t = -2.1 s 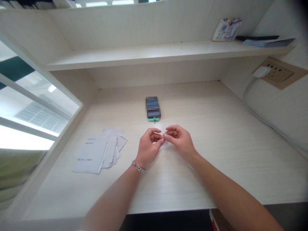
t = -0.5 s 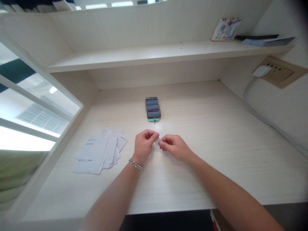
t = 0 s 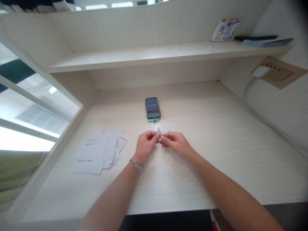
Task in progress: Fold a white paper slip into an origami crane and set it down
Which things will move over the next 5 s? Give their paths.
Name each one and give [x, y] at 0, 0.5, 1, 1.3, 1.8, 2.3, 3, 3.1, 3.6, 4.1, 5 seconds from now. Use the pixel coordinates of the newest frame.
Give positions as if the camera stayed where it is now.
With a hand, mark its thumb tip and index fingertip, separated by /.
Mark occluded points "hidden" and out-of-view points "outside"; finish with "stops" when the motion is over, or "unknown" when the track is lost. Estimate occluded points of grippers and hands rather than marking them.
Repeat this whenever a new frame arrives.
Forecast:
right hand: [162, 139]/[161, 142] [162, 139]/[162, 142] [164, 136]/[163, 136] [165, 136]/[166, 135] [165, 136]/[164, 134] [164, 138]/[165, 137] [165, 137]/[164, 134] [165, 137]/[164, 136] [167, 138]/[163, 138] stops

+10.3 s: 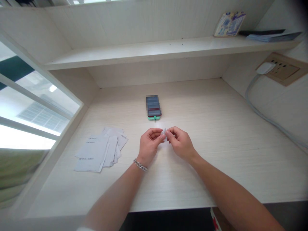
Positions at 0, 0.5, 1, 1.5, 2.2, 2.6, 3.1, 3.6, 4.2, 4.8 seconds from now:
left hand: [166, 136]/[162, 131] [167, 138]/[162, 132] [164, 136]/[159, 130] [161, 134]/[158, 130] [160, 133]/[158, 131] [161, 133]/[160, 131] [167, 138]/[164, 135] [162, 133]/[164, 136] [160, 133]/[159, 130] [163, 136]/[160, 134]
right hand: [167, 133]/[166, 136] [169, 130]/[169, 132] [165, 133]/[167, 136] [163, 137]/[165, 138] [169, 130]/[167, 129] [167, 134]/[166, 131] [167, 134]/[166, 132] [168, 134]/[168, 131] [169, 132]/[167, 130] [166, 136]/[166, 141]

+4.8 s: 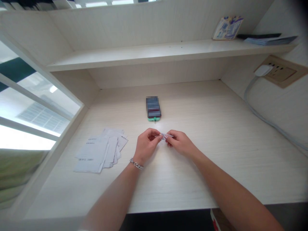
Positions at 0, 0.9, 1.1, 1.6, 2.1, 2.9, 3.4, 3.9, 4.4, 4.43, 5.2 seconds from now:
left hand: [163, 137]/[160, 135] [164, 138]/[164, 146] [164, 137]/[163, 145] [162, 134]/[163, 142] [160, 134]/[162, 142] [163, 135]/[162, 141] [162, 134]/[163, 140] [161, 134]/[162, 142] [160, 133]/[161, 138] stops
right hand: [166, 137]/[166, 142] [165, 139]/[168, 143] [165, 138]/[168, 144] [172, 134]/[171, 139] [173, 133]/[171, 140] [168, 135]/[169, 140] [169, 133]/[168, 138] [172, 132]/[171, 139] [174, 130]/[174, 139] [174, 129]/[174, 139] [181, 124]/[181, 140]

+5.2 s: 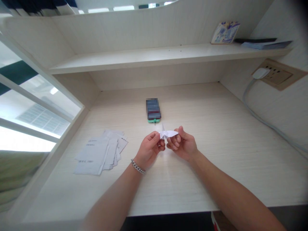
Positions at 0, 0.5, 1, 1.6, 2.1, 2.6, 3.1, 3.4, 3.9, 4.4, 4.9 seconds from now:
white paper origami crane: [167, 134] [166, 133] [166, 134] [166, 132] [166, 132] [164, 132] [164, 132] [165, 132] [162, 128] [165, 129] [195, 112]
left hand: [160, 134]/[161, 140] [163, 135]/[163, 141] [160, 135]/[161, 142] [151, 130]/[155, 142] [151, 129]/[154, 137] [157, 132]/[157, 138] [159, 133]/[158, 137] [157, 132]/[158, 136] [157, 131]/[157, 134] [160, 132]/[160, 137] [169, 139]/[168, 145]
right hand: [180, 126]/[181, 142] [169, 131]/[170, 138] [172, 129]/[173, 137] [172, 129]/[174, 134] [172, 128]/[174, 134] [170, 129]/[171, 135] [171, 128]/[170, 135] [176, 124]/[175, 136] [165, 136]/[167, 131] [170, 132]/[170, 134] [198, 114]/[197, 116]

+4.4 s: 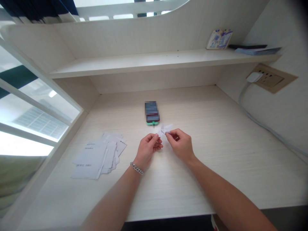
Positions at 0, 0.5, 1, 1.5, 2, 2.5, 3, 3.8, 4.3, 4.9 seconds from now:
white paper origami crane: [164, 132] [193, 114] [197, 104] [197, 104] [194, 104] stops
left hand: [159, 135]/[159, 139] [167, 142]/[166, 147] [168, 144]/[167, 150] [168, 145]/[166, 150] [168, 145]/[166, 150] [168, 145]/[166, 151] [168, 145]/[167, 150] [168, 146]/[167, 150] [169, 146]/[167, 151] [161, 152]/[162, 155]
right hand: [168, 135]/[168, 136] [196, 117]/[195, 118] [200, 106]/[199, 106] [200, 106]/[199, 106] [197, 105]/[197, 105] [193, 104]/[193, 105] [193, 104]/[194, 105] [193, 105]/[194, 105] [196, 111]/[197, 107] [162, 143]/[158, 141]

